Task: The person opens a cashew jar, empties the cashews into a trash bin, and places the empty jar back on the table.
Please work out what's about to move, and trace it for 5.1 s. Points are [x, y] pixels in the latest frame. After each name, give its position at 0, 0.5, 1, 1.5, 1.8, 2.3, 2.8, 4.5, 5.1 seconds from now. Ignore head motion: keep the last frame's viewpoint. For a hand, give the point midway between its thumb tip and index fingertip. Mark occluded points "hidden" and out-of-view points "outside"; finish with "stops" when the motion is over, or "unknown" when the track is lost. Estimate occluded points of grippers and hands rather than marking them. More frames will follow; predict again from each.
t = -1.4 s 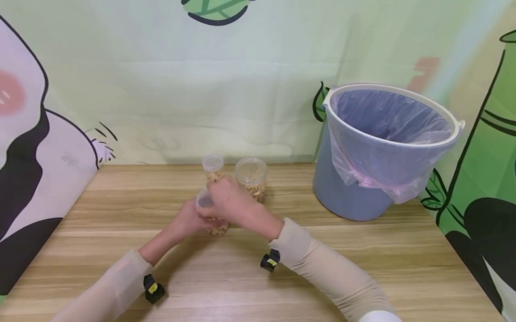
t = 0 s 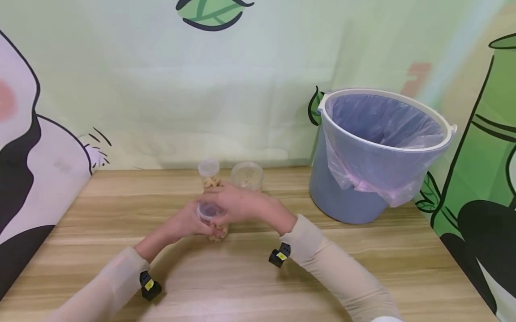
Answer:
left hand: [221, 213] [224, 214] [226, 219] [227, 222] [227, 222] [227, 222] [226, 221] stops
right hand: [205, 206] [210, 208] [213, 212] [214, 215] [214, 215] [214, 214] [208, 197] [212, 211] [204, 205]

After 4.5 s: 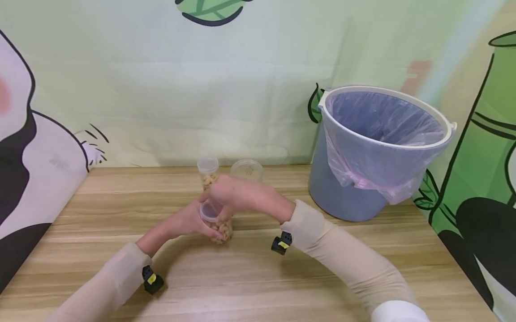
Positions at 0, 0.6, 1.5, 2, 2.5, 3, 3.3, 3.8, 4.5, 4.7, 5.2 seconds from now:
right hand: [211, 209] [203, 203] [206, 212] [207, 211] [203, 201] [205, 208] [205, 209] [204, 208] [206, 204] stops

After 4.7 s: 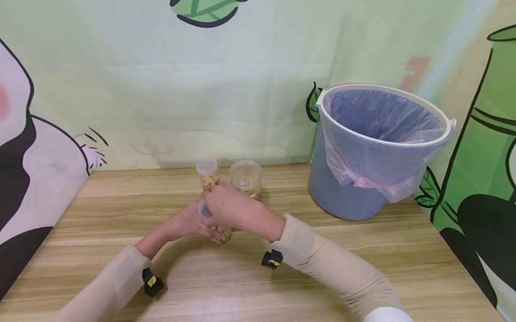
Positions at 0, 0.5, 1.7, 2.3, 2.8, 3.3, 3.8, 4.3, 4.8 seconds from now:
round clear plastic jar lid: [208, 209] [211, 207] [258, 206] [258, 206] [257, 219] [258, 223] stops
right hand: [208, 210] [208, 206] [250, 204] [251, 204] [252, 213] [255, 220] [255, 220] [268, 189] [304, 175]

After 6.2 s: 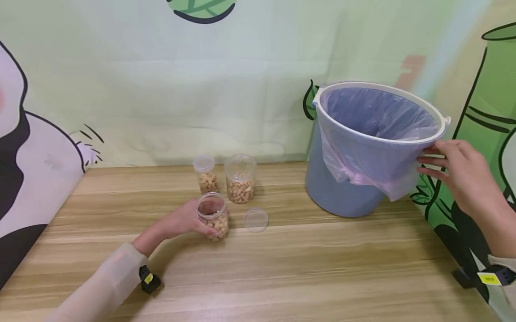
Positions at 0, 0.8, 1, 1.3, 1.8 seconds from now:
clear plastic cashew jar: [213, 217] [218, 214] [220, 207] [225, 186] hidden
left hand: [221, 216] [229, 211] [232, 204] [233, 182] unknown

